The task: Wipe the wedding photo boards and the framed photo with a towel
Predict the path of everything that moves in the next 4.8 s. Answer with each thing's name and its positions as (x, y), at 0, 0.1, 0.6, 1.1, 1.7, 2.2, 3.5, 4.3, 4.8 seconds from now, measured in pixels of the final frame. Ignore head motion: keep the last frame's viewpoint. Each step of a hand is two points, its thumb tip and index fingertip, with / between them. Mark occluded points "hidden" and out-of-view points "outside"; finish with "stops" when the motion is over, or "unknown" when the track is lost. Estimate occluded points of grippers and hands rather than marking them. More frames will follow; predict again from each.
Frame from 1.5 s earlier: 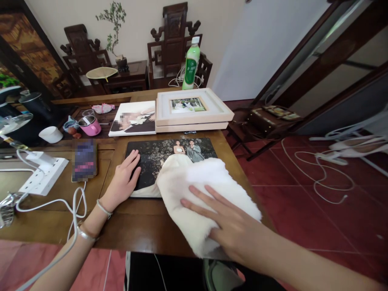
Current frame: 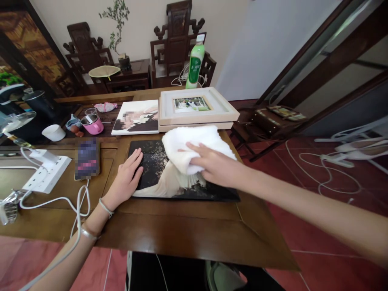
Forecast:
white fluffy towel: (196, 149) (195, 139) (200, 194) (193, 144) (194, 189) (186, 155) (179, 147) (189, 203) (173, 142)
right hand: (206, 167)/(188, 169) (204, 156)/(187, 156) (201, 215)/(191, 222) (198, 162)/(180, 161) (189, 213)/(185, 219) (192, 174)/(172, 173) (184, 165)/(164, 163) (176, 229)/(177, 233) (177, 159)/(159, 158)

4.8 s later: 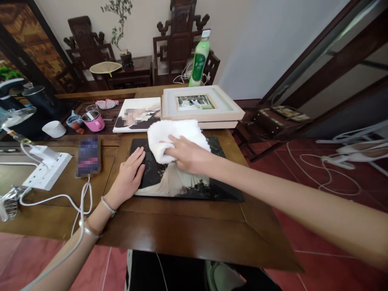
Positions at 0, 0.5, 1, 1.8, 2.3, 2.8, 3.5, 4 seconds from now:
white fluffy towel: (177, 140) (184, 170) (186, 165) (175, 194) (170, 145) (169, 132) (221, 143) (218, 182)
left hand: (144, 165)/(148, 152) (145, 165)/(149, 152) (145, 165)/(149, 152) (139, 160)/(142, 145) (148, 168)/(153, 156) (145, 166)/(150, 154) stops
right hand: (181, 157)/(162, 156) (179, 197)/(170, 197) (187, 189)/(168, 186) (188, 222)/(176, 227) (175, 162)/(153, 160) (176, 145)/(159, 147) (231, 165)/(211, 165) (234, 206)/(213, 213)

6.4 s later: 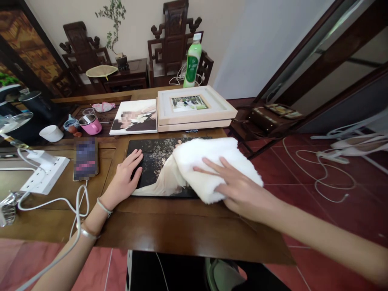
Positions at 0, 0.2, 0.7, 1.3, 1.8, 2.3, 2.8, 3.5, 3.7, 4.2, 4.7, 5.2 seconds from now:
white fluffy towel: (215, 167) (209, 142) (216, 183) (201, 149) (200, 166) (193, 170) (192, 139) (188, 175) (183, 146) (186, 163) (185, 169) (176, 140)
right hand: (228, 190)/(212, 198) (219, 163)/(200, 165) (220, 206)/(210, 217) (212, 169)/(192, 172) (206, 192)/(188, 193) (199, 194)/(180, 194) (197, 158)/(178, 156) (192, 200)/(175, 201) (186, 165)/(167, 161) (186, 190)/(172, 187) (189, 195)/(172, 192) (173, 159)/(158, 156)

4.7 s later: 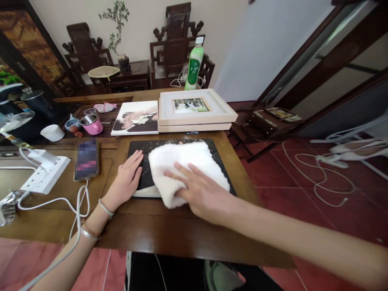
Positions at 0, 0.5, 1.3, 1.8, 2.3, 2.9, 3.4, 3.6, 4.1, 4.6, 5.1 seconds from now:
white fluffy towel: (187, 171) (177, 142) (185, 155) (163, 177) (184, 167) (158, 140) (207, 139) (208, 138) (229, 193) (219, 160) (217, 144)
left hand: (142, 168)/(146, 155) (142, 168)/(147, 155) (142, 168)/(147, 155) (133, 161)/(137, 145) (146, 169)/(151, 159) (144, 169)/(151, 161) (144, 168)/(149, 159) (145, 168)/(148, 159) (144, 166)/(148, 157) stops
right hand: (191, 196)/(173, 193) (174, 161)/(159, 157) (183, 176)/(166, 172) (154, 202)/(149, 203) (194, 190)/(167, 184) (159, 157)/(143, 157) (222, 152)/(205, 155) (222, 154)/(204, 155) (242, 224)/(219, 228) (232, 184)/(210, 183) (226, 166)/(206, 163)

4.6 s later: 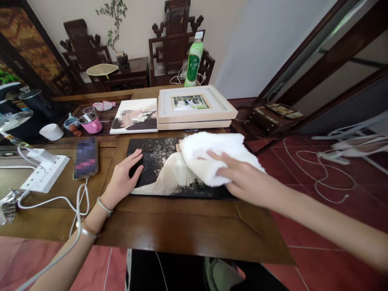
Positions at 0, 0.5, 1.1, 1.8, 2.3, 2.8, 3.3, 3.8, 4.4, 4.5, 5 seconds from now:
white fluffy towel: (218, 158) (217, 142) (217, 198) (216, 155) (204, 189) (200, 137) (204, 183) (195, 166) (193, 155) (193, 168) (188, 185)
right hand: (231, 181)/(209, 180) (226, 163)/(206, 160) (221, 220)/(217, 234) (221, 179)/(205, 182) (206, 211)/(200, 220) (206, 154)/(189, 151) (203, 211)/(190, 212) (204, 188)/(178, 186) (197, 177)/(178, 174) (195, 193)/(180, 193) (191, 208)/(178, 211)

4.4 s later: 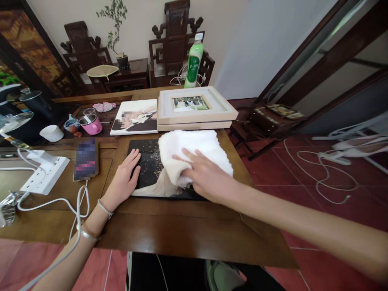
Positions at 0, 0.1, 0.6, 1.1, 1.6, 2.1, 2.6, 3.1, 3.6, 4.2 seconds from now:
white fluffy towel: (194, 156) (193, 170) (189, 187) (179, 139) (188, 188) (183, 166) (180, 142) (190, 207) (179, 143) (175, 201)
left hand: (141, 166)/(144, 154) (141, 166)/(144, 154) (141, 166)/(144, 154) (141, 166)/(144, 154) (140, 166)/(143, 154) (140, 166)/(143, 154) (140, 166)/(143, 154) (141, 166)/(144, 154) (141, 166)/(143, 151) (132, 161)/(136, 146)
right hand: (197, 178)/(179, 176) (196, 195)/(180, 195) (192, 210)/(179, 213) (186, 155)/(169, 155) (182, 213)/(179, 217) (185, 189)/(169, 187) (182, 161)/(165, 158) (175, 233)/(174, 235) (179, 163)/(161, 155) (168, 230)/(166, 230)

